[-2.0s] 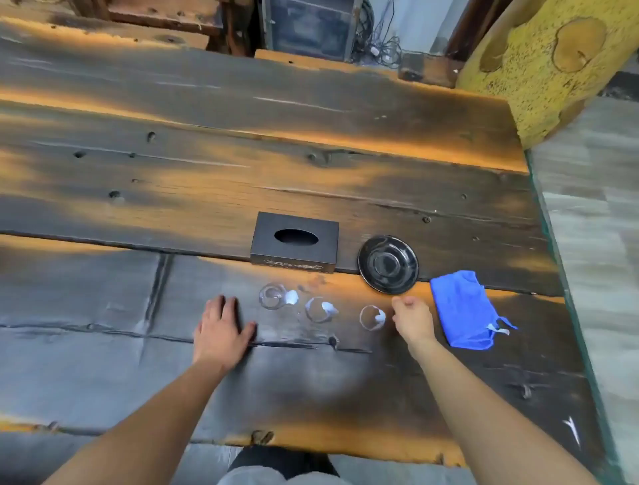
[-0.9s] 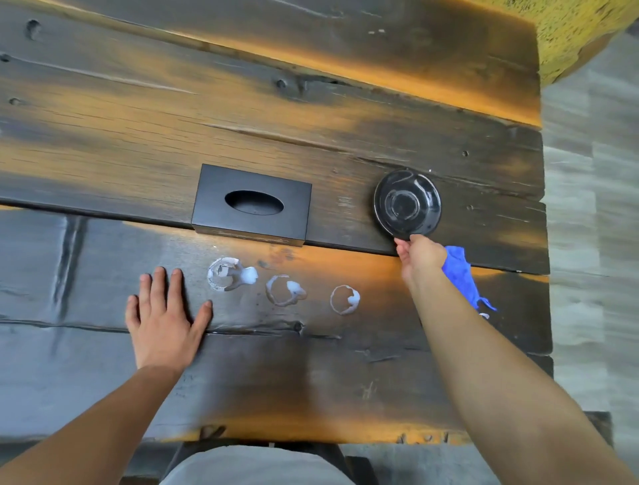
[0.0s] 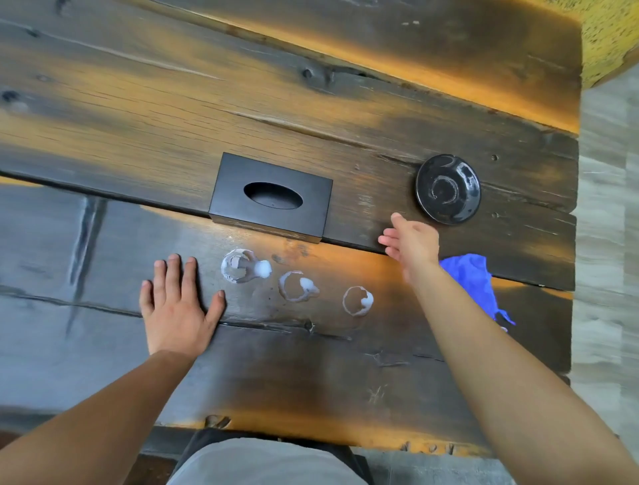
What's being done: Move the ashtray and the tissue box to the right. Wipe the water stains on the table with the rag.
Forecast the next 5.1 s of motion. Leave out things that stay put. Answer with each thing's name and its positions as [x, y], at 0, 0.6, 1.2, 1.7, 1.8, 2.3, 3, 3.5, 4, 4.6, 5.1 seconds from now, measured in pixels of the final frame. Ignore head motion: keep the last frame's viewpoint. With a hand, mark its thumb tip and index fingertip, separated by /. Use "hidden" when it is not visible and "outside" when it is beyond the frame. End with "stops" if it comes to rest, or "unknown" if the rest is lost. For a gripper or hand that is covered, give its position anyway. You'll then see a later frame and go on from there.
black tissue box: [272, 197] [271, 197] [350, 157] [372, 141] stops
blue rag: [473, 283] [473, 283] [473, 283] [473, 283] [473, 283] [454, 283] [428, 298] [249, 221] [219, 227] [213, 346] [207, 458]
left hand: [216, 292]/[184, 261] [215, 293]/[184, 261] [213, 293]/[184, 263] [215, 294]/[183, 264] [215, 293]/[183, 263] [214, 293]/[183, 262] [215, 293]/[186, 262] [155, 286]/[135, 251] [152, 285]/[133, 251] [144, 283]/[132, 250] [146, 285]/[132, 251]
right hand: [395, 217]/[391, 229] [298, 194]/[316, 216] [372, 157]/[387, 177] [396, 137]/[411, 155] [399, 135]/[417, 150] [446, 265]/[462, 261] [423, 291]/[424, 288] [258, 229]/[261, 215] [215, 238]/[212, 210] [207, 357]/[201, 324] [219, 437]/[207, 413]

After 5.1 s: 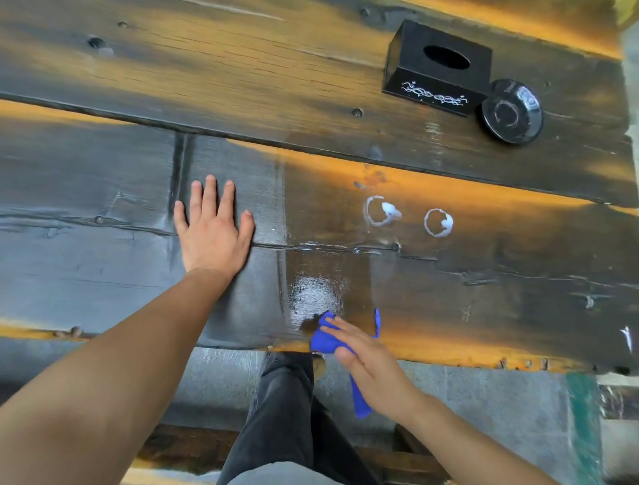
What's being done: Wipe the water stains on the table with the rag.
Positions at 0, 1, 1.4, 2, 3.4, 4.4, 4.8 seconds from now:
blue rag: [341, 352] [313, 316] [386, 304] [389, 163] [477, 267] [400, 301] [468, 326]
left hand: [244, 210]/[224, 181] [237, 211]/[225, 182] [312, 223]/[296, 191] [339, 232]/[324, 199] stops
right hand: [337, 345]/[320, 325] [290, 344]/[271, 321] [386, 276]/[370, 266] [363, 187]/[360, 160] [491, 247]/[474, 239] [390, 317]/[376, 294] [487, 313]/[477, 293]

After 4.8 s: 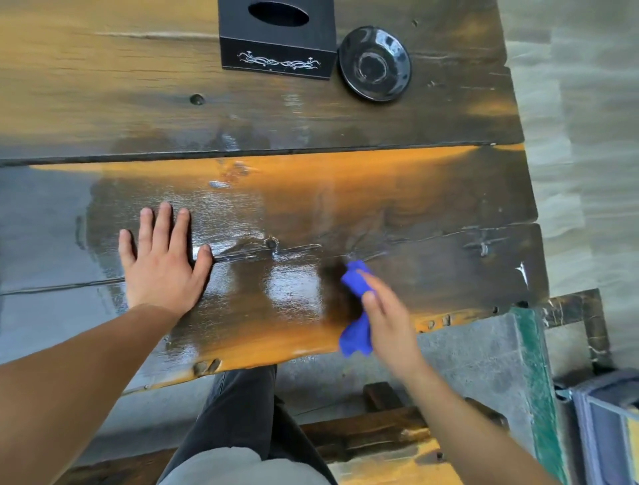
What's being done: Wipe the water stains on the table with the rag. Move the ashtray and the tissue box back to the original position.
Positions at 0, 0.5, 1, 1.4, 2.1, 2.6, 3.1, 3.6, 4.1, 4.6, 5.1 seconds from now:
round black ashtray: [374, 64] [374, 64] [374, 60] [368, 83] [315, 173] stops
black tissue box: [278, 32] [278, 32] [278, 32] [278, 32] [278, 32] [278, 32] [277, 26] [244, 33] [197, 157] [197, 173] [185, 178]
blue rag: [356, 309] [425, 204] stops
left hand: [202, 243]/[179, 210] [201, 244]/[178, 212] [200, 246]/[177, 215] [200, 245]/[178, 213] [200, 243]/[179, 211] [200, 246]/[180, 214] [201, 248]/[180, 218] [202, 247]/[182, 216] [177, 241]/[135, 223] [186, 249]/[128, 227] [296, 265]/[280, 241]
right hand: [367, 295]/[356, 275] [403, 173]/[422, 156] [389, 94]/[394, 94] [387, 127]/[390, 120] [347, 196]/[344, 193] [323, 57]/[345, 59] [299, 14]/[329, 28] [279, 32]/[298, 48] [225, 140]/[240, 148] [222, 157]/[242, 166] [355, 205]/[364, 204]

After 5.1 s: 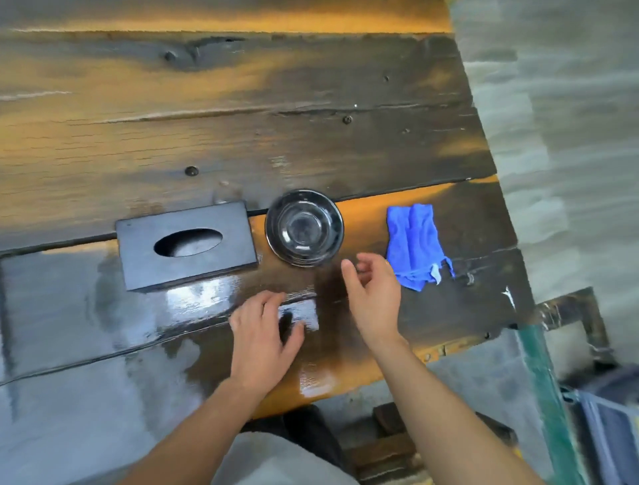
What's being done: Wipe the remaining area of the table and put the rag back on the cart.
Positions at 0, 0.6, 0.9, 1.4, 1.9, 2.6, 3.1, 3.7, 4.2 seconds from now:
blue rag: [415, 246] [413, 239] [413, 264] [476, 386] outside outside outside outside outside
left hand: [296, 320]/[280, 297] [376, 305]/[361, 266] [378, 305]/[361, 267] [427, 331]/[409, 314] [549, 405]/[528, 399] [635, 358]/[635, 356] outside outside outside
right hand: [346, 262]/[355, 257] [394, 248]/[405, 223] [406, 273]/[407, 256] [477, 369]/[474, 381] outside outside outside outside outside

